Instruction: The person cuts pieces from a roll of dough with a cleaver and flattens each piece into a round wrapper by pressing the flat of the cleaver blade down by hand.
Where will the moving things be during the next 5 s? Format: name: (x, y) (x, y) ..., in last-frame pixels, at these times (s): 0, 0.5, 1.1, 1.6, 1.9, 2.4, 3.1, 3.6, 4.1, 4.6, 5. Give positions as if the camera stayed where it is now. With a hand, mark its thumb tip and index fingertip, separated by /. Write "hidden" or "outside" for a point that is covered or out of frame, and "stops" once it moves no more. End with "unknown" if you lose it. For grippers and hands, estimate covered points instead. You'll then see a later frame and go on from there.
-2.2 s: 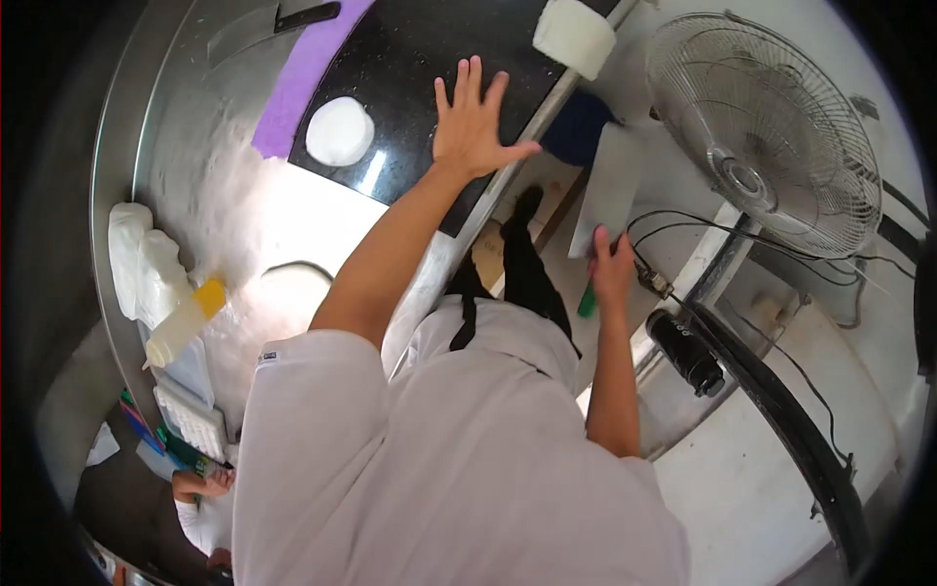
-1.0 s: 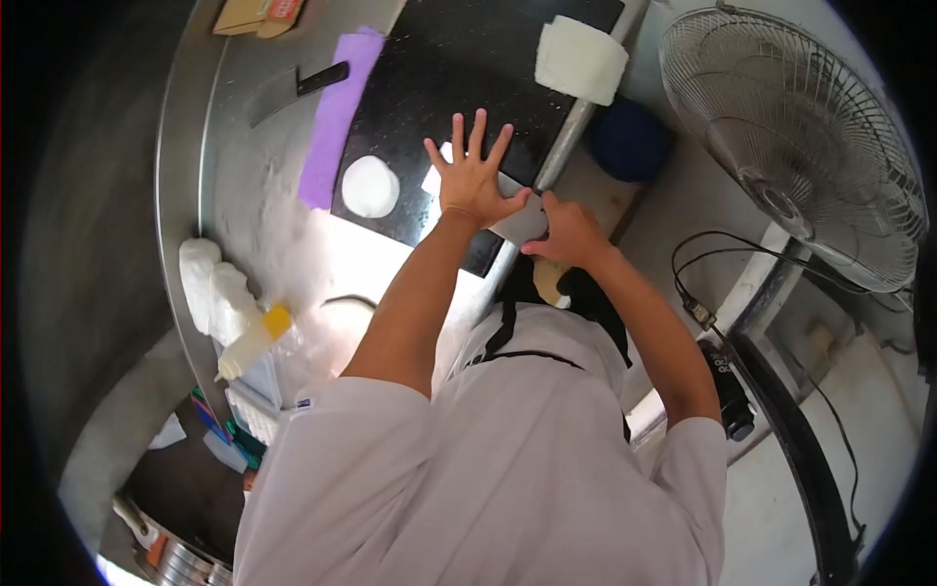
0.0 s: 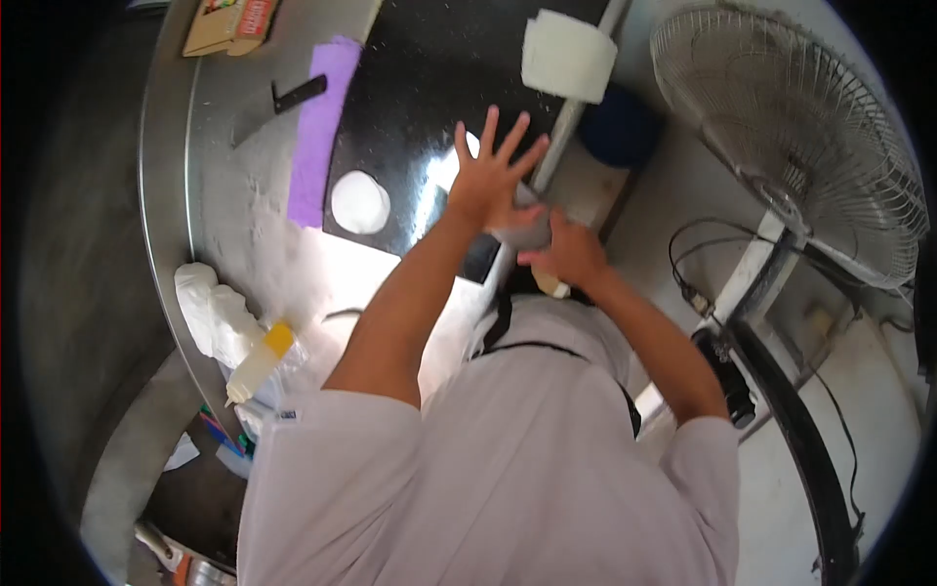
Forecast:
green-handled cleaver: (515, 214) (522, 204) (518, 159) (517, 147) (521, 152) (528, 139) (524, 110) (518, 225) (538, 136) (514, 149) (496, 129)
white dough piece / round wrapper: hidden hidden (498, 205) (498, 205) (498, 205) (498, 205) (498, 205) (473, 222) (472, 210) (392, 135) (358, 194)
left hand: (537, 211)/(545, 140) (543, 196)/(544, 125) (538, 149)/(515, 80) (540, 143)/(506, 68) (547, 143)/(512, 66) (547, 131)/(526, 54) (524, 110)/(523, 40) (475, 183)/(482, 181) (457, 184)/(460, 179) (370, 141)/(359, 130) (336, 207)/(328, 204)
right hand: (523, 262)/(549, 215) (535, 249)/(556, 201) (547, 195)/(557, 146) (552, 183)/(551, 128) (553, 193)/(555, 135) (547, 183)/(555, 130) (526, 136)/(546, 102) (517, 259)/(527, 227) (535, 194)/(553, 172) (549, 182)/(552, 153) (537, 155)/(545, 129)

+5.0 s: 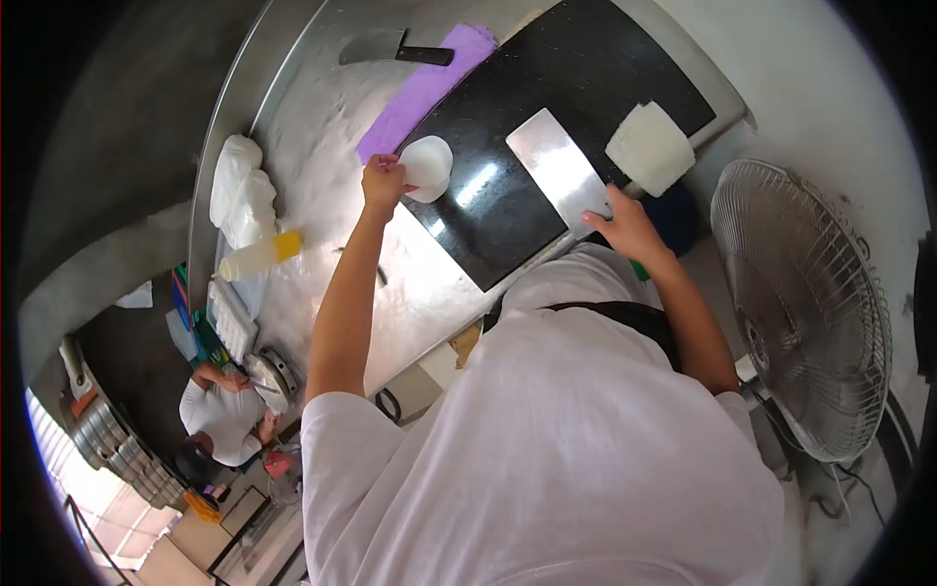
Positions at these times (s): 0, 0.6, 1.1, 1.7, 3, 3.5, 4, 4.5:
green-handled cleaver: (565, 176) (550, 174) (554, 190) (528, 257) (475, 244) (389, 297) (399, 287) (607, 290)
stack of round white wrappers: (423, 177) (423, 177) (421, 173) (413, 208) hidden hidden hidden hidden
white dough piece / round wrapper: (426, 164) (423, 168) (424, 169) (406, 213) hidden hidden hidden hidden
roll of white dough: (376, 271) (376, 271) (376, 271) (376, 271) (359, 254) (373, 259) stops
white dough piece / round wrapper: hidden hidden hidden hidden hidden hidden (364, 292) (510, 233)
left hand: (403, 164)/(397, 158) (416, 172)/(396, 178) (410, 167)/(394, 170) (411, 201)/(401, 186) (373, 278)/(358, 271) (373, 306)/(365, 299) (362, 294)/(360, 292) (503, 233)/(503, 213)
right hand: (586, 213)/(603, 196) (580, 212)/(596, 193) (574, 230)/(591, 212) (529, 293)/(542, 283) (485, 286)/(498, 275) (418, 311)/(417, 292) (425, 316)/(431, 299) (585, 321)/(598, 319)

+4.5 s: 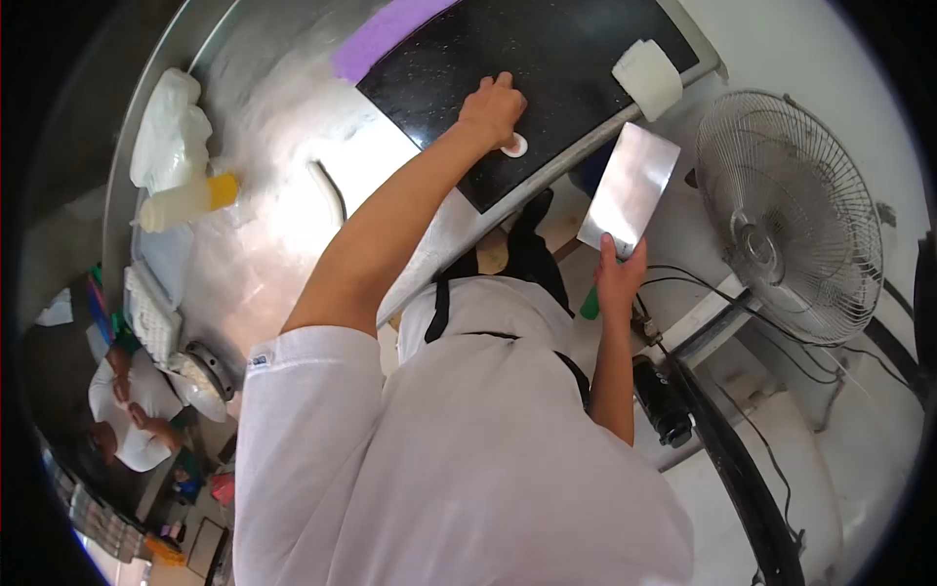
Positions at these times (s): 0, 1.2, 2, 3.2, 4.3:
green-handled cleaver: (627, 198) (647, 118) (531, 167) (542, 142) (566, 133)
white dough piece / round wrapper: (514, 145) hidden hidden (536, 146) (536, 146)
left hand: (509, 142)/(511, 121) (581, 156)/(581, 109) (555, 160)/(558, 97) (566, 158)/(599, 105) (591, 136)/(604, 74)
right hand: (607, 232)/(616, 231) (644, 132)/(643, 154) (530, 203)/(550, 187) (528, 186)/(561, 165) (566, 176)/(593, 147)

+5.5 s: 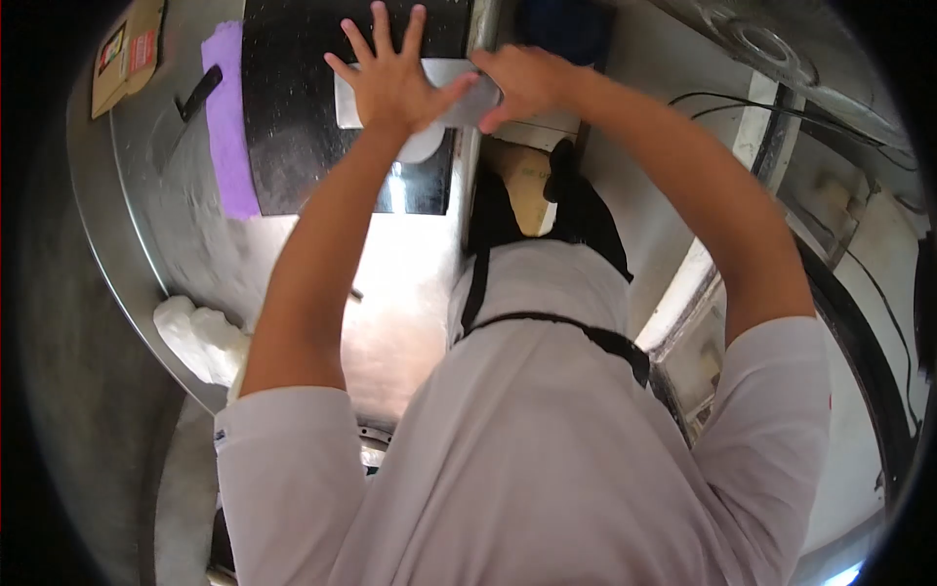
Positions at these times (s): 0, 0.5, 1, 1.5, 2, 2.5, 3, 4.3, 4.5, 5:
green-handled cleaver: (444, 94) (438, 121) (438, 85) (460, 60) (459, 169) (478, 49) (449, 114) (364, 295) (362, 299) (366, 263)
roll of white dough: (356, 297) (356, 297) (356, 297) (356, 297) (356, 297) (356, 297) (356, 297) (352, 304) (331, 294) (324, 280)
white dough piece / round wrapper: (420, 142) (420, 142) (420, 142) (420, 142) (413, 148) (407, 146) (336, 88) (273, 183) stops
left hand: (468, 68)/outside (456, 96)/(440, 24) unknown
right hand: (485, 125)/(480, 66) (472, 149)/(477, 93) (465, 119)/(476, 60) (452, 81)/(465, 34) (471, 210)/(484, 169) (486, 101)/(515, 72) (500, 144)/(496, 100) (399, 288)/(381, 269) (401, 292)/(382, 278) (416, 283)/(408, 260)

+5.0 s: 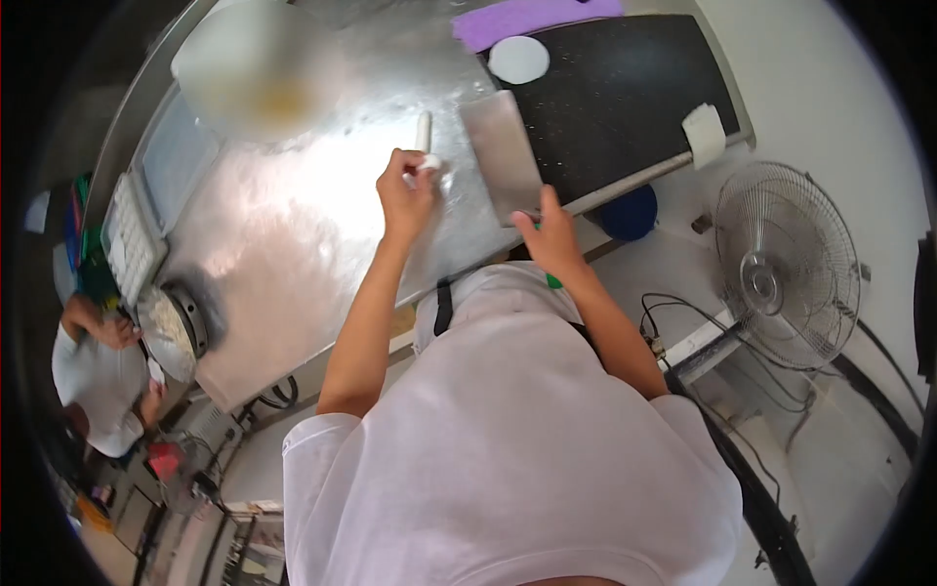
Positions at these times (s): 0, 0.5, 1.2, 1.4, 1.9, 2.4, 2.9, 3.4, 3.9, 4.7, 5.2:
green-handled cleaver: (505, 164) (691, 217) (720, 135) (698, 153) (662, 236) (617, 177) (611, 171) (613, 169) (611, 167) (644, 154) (653, 152)
white dough piece / round wrapper: (429, 163) (630, 163) hidden hidden hidden hidden hidden hidden hidden (660, 169) (660, 169)
left hand: (429, 165)/(427, 158) (607, 153)/(617, 135) (657, 185)/(651, 141) (660, 189)/(654, 146) (665, 143)/(657, 100) (632, 184)/(651, 137) (628, 182)/(654, 134) (629, 183)/(665, 146) (631, 191)/(670, 161) (659, 157)/(680, 118) (668, 159)/(687, 113)
right hand: (518, 216)/(533, 198) (674, 235)/(680, 234) (718, 149)/(708, 159) (698, 160)/(689, 171) (659, 248)/(648, 261) (608, 215)/(629, 197) (602, 201)/(625, 187) (599, 199)/(627, 188) (599, 205)/(625, 194) (638, 189)/(662, 166) (647, 185)/(668, 161)

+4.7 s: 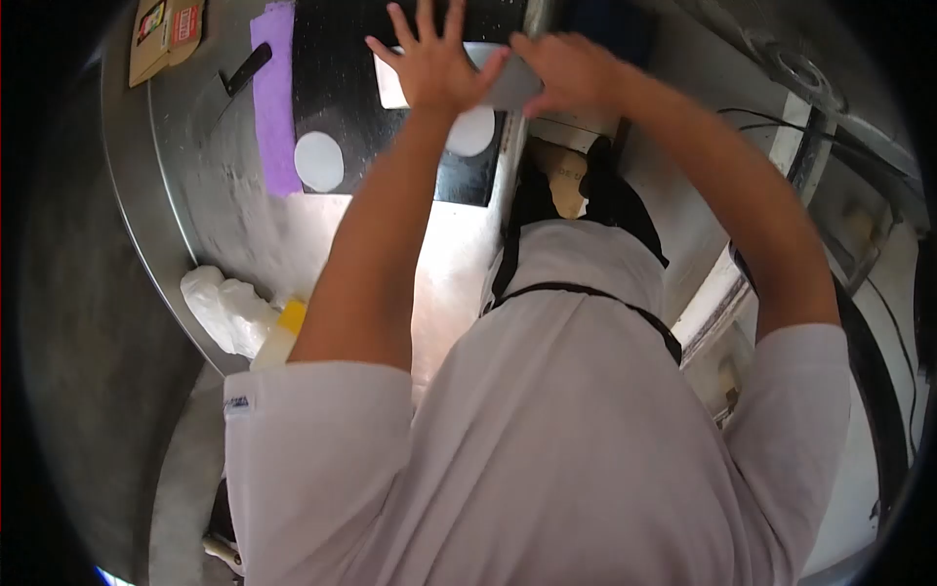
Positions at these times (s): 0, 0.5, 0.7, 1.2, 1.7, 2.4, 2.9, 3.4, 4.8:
green-handled cleaver: (483, 76) (490, 59) (493, 101) (501, 92) (486, 109) (476, 41) (498, 100) (511, 193) (386, 258)
white dough piece / round wrapper: (470, 130) (470, 130) (470, 130) (470, 130) (470, 130) (470, 130) (466, 149) (393, 95) (321, 155)
left hand: (503, 53)/outside (513, 40)/outside (515, 77)/(475, 8) (526, 72)/(487, 1) (506, 100)/(500, 29) (495, 32)/outside (458, 114)/(495, 98) (379, 91)/(374, 90) (383, 283)/(370, 286)
right hand: (526, 112)/(519, 54) (533, 90)/(519, 36) (535, 135)/(526, 75) (543, 129)/(536, 72) (520, 157)/(524, 102) (504, 73)/(517, 28) (508, 149)/(517, 114) (541, 238)/(558, 218) (421, 253)/(414, 238)

